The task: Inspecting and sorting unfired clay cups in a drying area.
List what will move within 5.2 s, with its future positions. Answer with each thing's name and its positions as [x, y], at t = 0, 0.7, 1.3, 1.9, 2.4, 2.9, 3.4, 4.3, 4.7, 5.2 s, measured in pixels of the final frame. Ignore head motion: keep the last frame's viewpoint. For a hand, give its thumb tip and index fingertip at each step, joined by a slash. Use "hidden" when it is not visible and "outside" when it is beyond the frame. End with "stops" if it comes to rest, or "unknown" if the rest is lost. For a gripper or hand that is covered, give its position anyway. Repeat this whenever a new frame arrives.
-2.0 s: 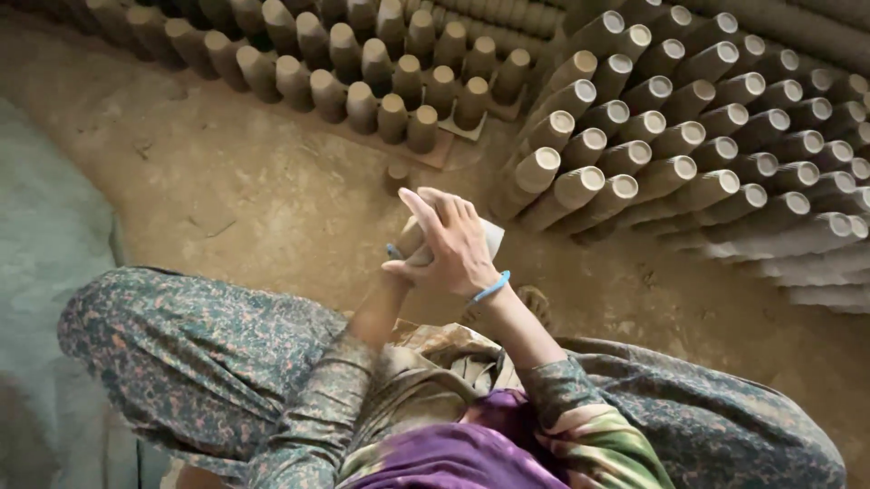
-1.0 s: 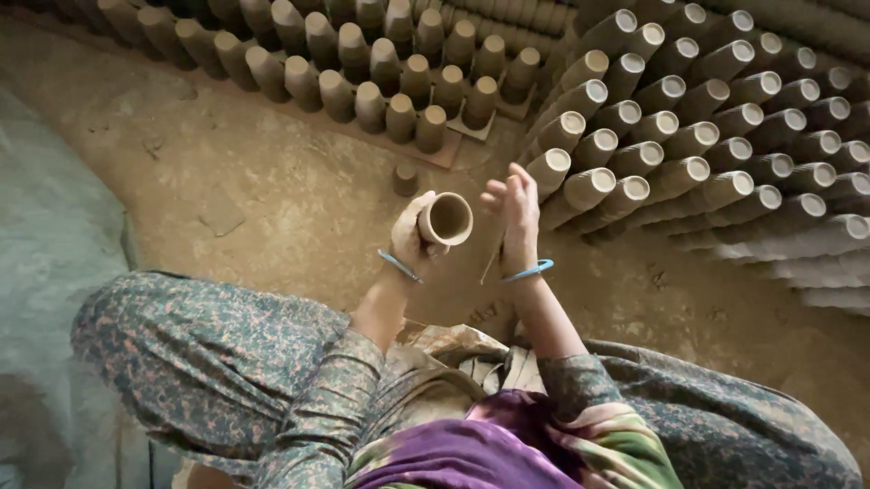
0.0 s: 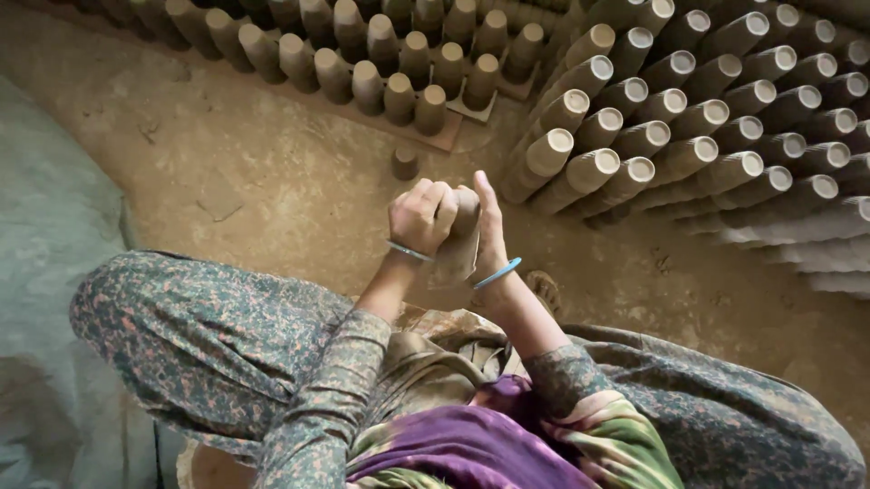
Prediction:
unfired clay cup: [462, 211] [460, 183] [717, 201] [640, 219] hidden hidden hidden hidden hidden hidden
unfired clay cup: [405, 163] [405, 163] [405, 163] [405, 163] [405, 163] [389, 180] [390, 194] [420, 257] [402, 224] [404, 230]
piece of sandpaper: [457, 255] [524, 236] [750, 212] hidden hidden [672, 253] [661, 167] [465, 264] [432, 268] [429, 253]
left hand: [451, 192]/[448, 198] [437, 175]/[454, 182] [393, 182]/[400, 189] [392, 197]/[393, 203] [394, 186]/[377, 147] [382, 173]/[373, 166] [390, 168]/[406, 167] [437, 219]/[446, 222] [425, 201]/[423, 206] [417, 191]/[430, 202]
right hand: [490, 184]/[444, 188] [460, 218]/[466, 176] [714, 207]/[767, 197] [625, 210]/[653, 199] [624, 228]/[663, 213] [675, 229]/[693, 234] [652, 159]/[691, 135] [460, 178]/[442, 186] [459, 195]/[414, 208] [406, 255]/[426, 184]

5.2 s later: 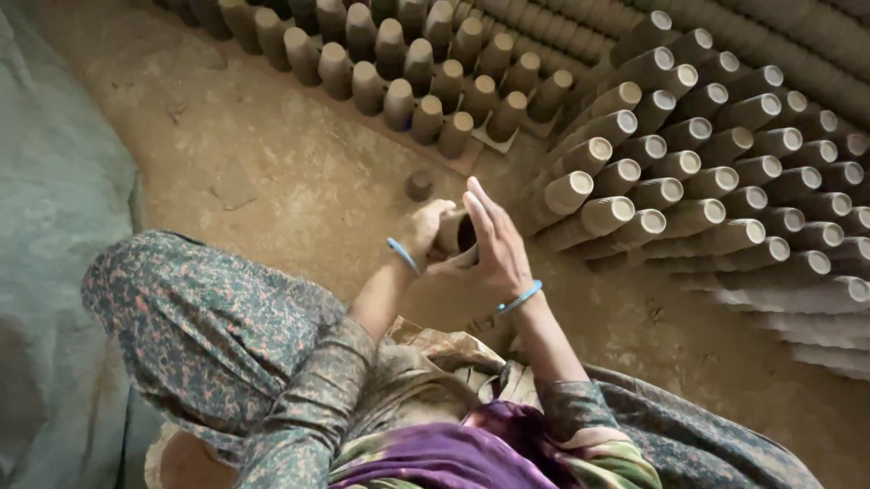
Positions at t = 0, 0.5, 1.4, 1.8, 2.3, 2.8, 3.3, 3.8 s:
unfired clay cup: [455, 232] [469, 241] [470, 241] [469, 191] [478, 220] [472, 214] [482, 244] [473, 243]
piece of sandpaper: [465, 258] [480, 267] [496, 276] [508, 238] [497, 247] [495, 240] [507, 254] [501, 241]
left hand: [448, 197]/[459, 211] [464, 207]/[463, 216] [458, 208]/[459, 219] [441, 182]/[457, 160] [465, 191]/[477, 204] [463, 192]/[466, 200] [486, 217]/[486, 222] [477, 215]/[476, 223]
right hand: [439, 257]/[476, 191] [478, 205]/[467, 203] [492, 192]/[447, 232] [542, 181]/[507, 169] [534, 187]/[503, 179] [496, 199]/[516, 169] [500, 195]/[491, 192] [481, 205]/[490, 204]

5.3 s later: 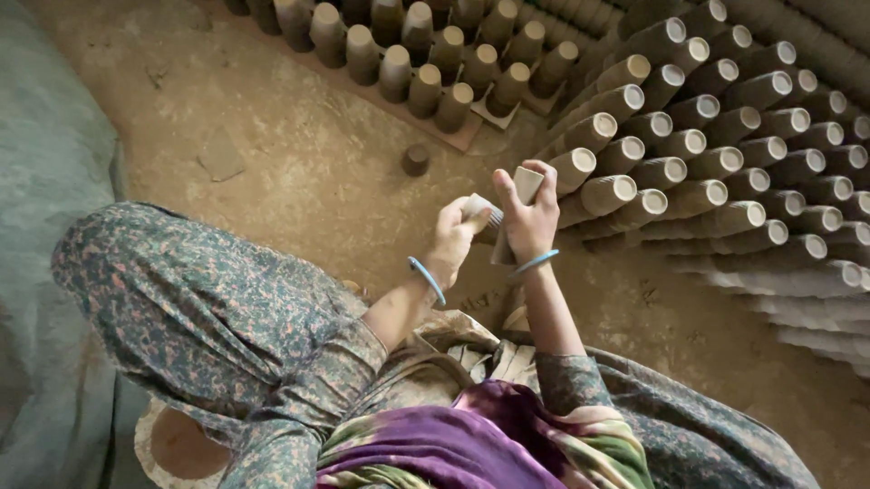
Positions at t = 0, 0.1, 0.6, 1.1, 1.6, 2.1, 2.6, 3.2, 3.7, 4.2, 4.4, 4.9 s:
unfired clay cup: [481, 215] [467, 217] [470, 219] [487, 223] [486, 222] [483, 242] [489, 239] [475, 232] [486, 192] [816, 214] [733, 258] [653, 252]
piece of sandpaper: [515, 211] [501, 208] [507, 202] [504, 231] [524, 240] [508, 241] [515, 237] [499, 216] [540, 205] [849, 264] [753, 270] hidden
left hand: [488, 213]/[492, 212] [480, 208]/[484, 206] [477, 213]/[481, 211] [488, 208]/[489, 213] [479, 201]/[489, 209] [485, 213]/[488, 226] [485, 215]/[492, 235] [477, 209]/[482, 217] [466, 173]/[488, 176] [470, 147]/[473, 143] [449, 180]/[427, 157] [429, 196]/[418, 146]
right hand: [495, 178]/[522, 170] [476, 189]/[514, 166] [482, 187]/[520, 166] [504, 176]/[507, 180] [538, 170]/[536, 167] [518, 172]/[519, 170] [530, 167]/[531, 162] [493, 174]/[522, 158] [518, 199]/[534, 166] [789, 245]/[852, 231] [716, 260]/[759, 256] [650, 245]/[669, 245]

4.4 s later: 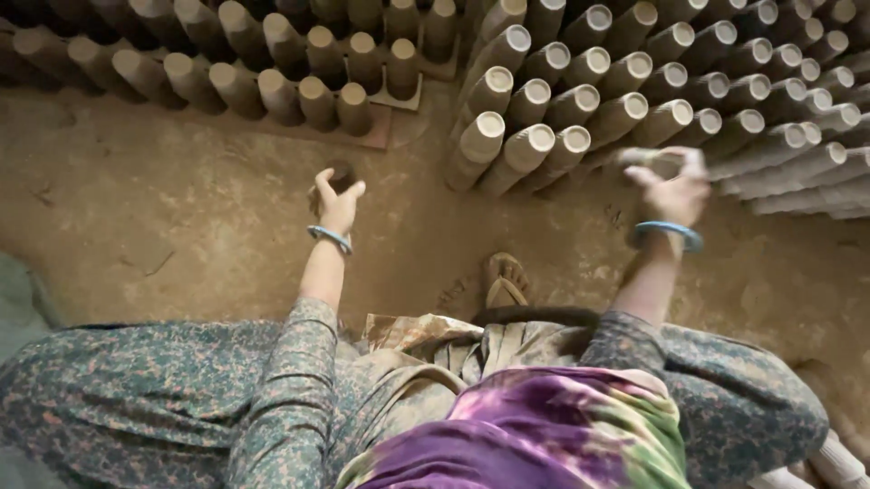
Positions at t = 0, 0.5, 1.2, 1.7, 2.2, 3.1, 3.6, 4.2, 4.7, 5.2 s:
unfired clay cup: [647, 163] [584, 179] hidden hidden hidden hidden hidden hidden hidden hidden
unfired clay cup: [341, 177] [341, 177] [335, 212] [375, 220] [422, 234] [395, 220] [396, 218] [410, 222] [405, 230] [404, 212]
piece of sandpaper: [669, 168] hidden hidden [413, 230] [441, 242] [402, 213] [385, 239] [411, 236] [397, 251] [417, 247]
left hand: [362, 183]/[331, 167] [351, 204]/[319, 159] [328, 200]/[319, 195] [389, 188]/[407, 186] [405, 204]/[409, 219] [374, 197]/[402, 200] [406, 207]/[412, 217] [408, 220]/[395, 214] [400, 208]/[396, 215] [391, 198]/[391, 201]
right hand: [632, 170]/[670, 152] [578, 174]/[596, 167] [587, 133]/[641, 116] [344, 248]/[367, 172] [424, 158]/[422, 161] [373, 206]/[389, 163] [362, 224]/[398, 162] [370, 251]/[386, 193] [364, 251]/[388, 185] [396, 192]/[384, 198]

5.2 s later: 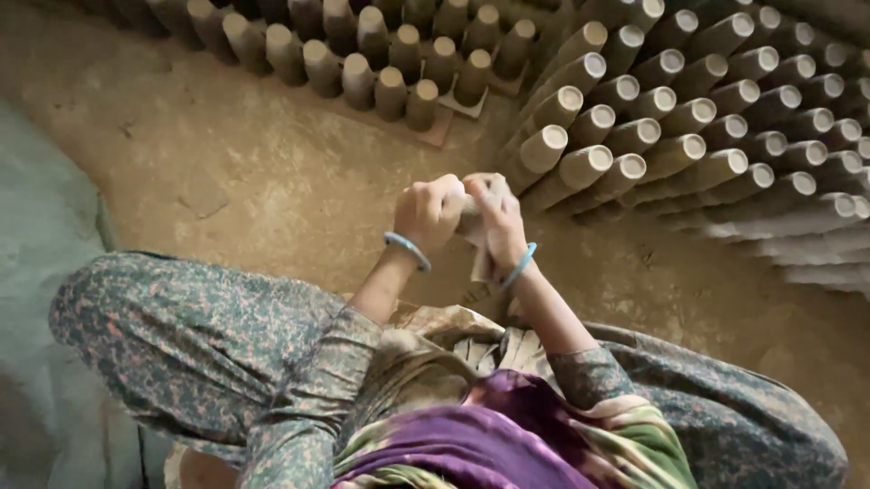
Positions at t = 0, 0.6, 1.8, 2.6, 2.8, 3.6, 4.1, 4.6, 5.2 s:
unfired clay cup: [468, 215] [478, 242] [437, 230] [466, 205] [467, 195] [456, 174] [677, 135] [671, 199] [645, 201]
piece of sandpaper: [480, 249] [514, 213] [455, 250] [464, 259] [487, 240] [502, 206] [710, 170] [674, 213] [645, 208]
left hand: [462, 198]/[460, 202] [470, 216]/[473, 228] [454, 206]/[479, 207] [439, 179]/[454, 185] [451, 186]/[440, 151] [428, 164]/[461, 180] [446, 166]/[469, 186] [426, 167]/[447, 188] [418, 170]/[437, 190]
right hand: [474, 192]/[457, 197] [506, 173]/[516, 167] [415, 245]/[453, 184] [512, 193]/[455, 187] [519, 174]/[464, 173] [473, 200]/[497, 160] [657, 163]/[712, 153] [644, 202]/[685, 192] [632, 206]/[669, 194]

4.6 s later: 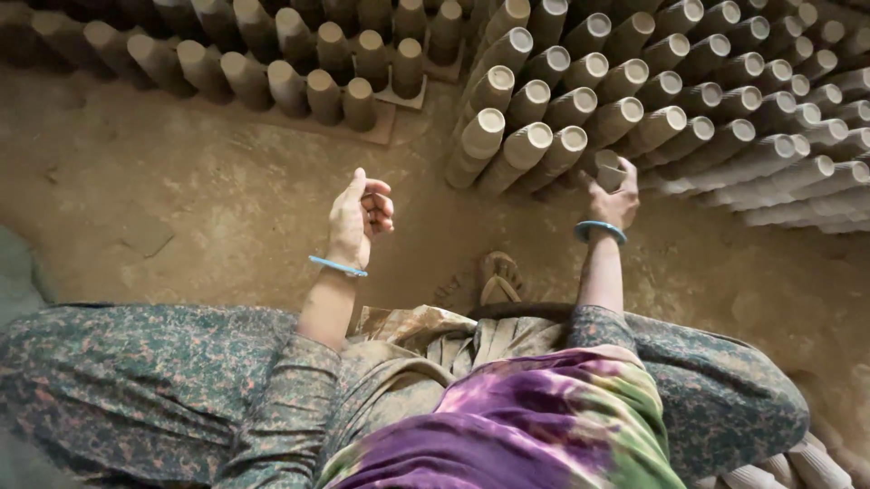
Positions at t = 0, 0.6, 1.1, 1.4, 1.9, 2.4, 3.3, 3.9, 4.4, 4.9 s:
unfired clay cup: [606, 166] [585, 170] hidden hidden hidden hidden hidden hidden hidden hidden
unfired clay cup: [359, 103] [359, 103] [359, 103] [359, 103] [345, 136] [347, 158] [368, 214] [355, 218] [355, 225] [353, 226]
unfired clay cup: hidden hidden hidden hidden hidden hidden [372, 208] [358, 211] [357, 218] [346, 208]
piece of sandpaper: [612, 179] [587, 177] [648, 187] [668, 193] [642, 195] [637, 194] [627, 187] [595, 217] [577, 229] [508, 220]
left hand: [356, 172]/[382, 190] [350, 176]/[374, 193] [366, 170]/[360, 171] [368, 155]/[341, 106] [362, 150]/[344, 119] [372, 163]/[328, 134] [381, 224]/[365, 217] [371, 228]/[353, 224] [369, 234]/[341, 207] [331, 201]/[345, 194]
right hand: [582, 173]/[619, 157] [574, 178]/[607, 160] [639, 166]/[662, 166] [713, 155]/[739, 151] [698, 161]/[730, 137] [692, 159]/[726, 131] [682, 156]/[715, 126] [641, 181]/[672, 135] [614, 196]/[646, 147] [502, 179]/[526, 131]

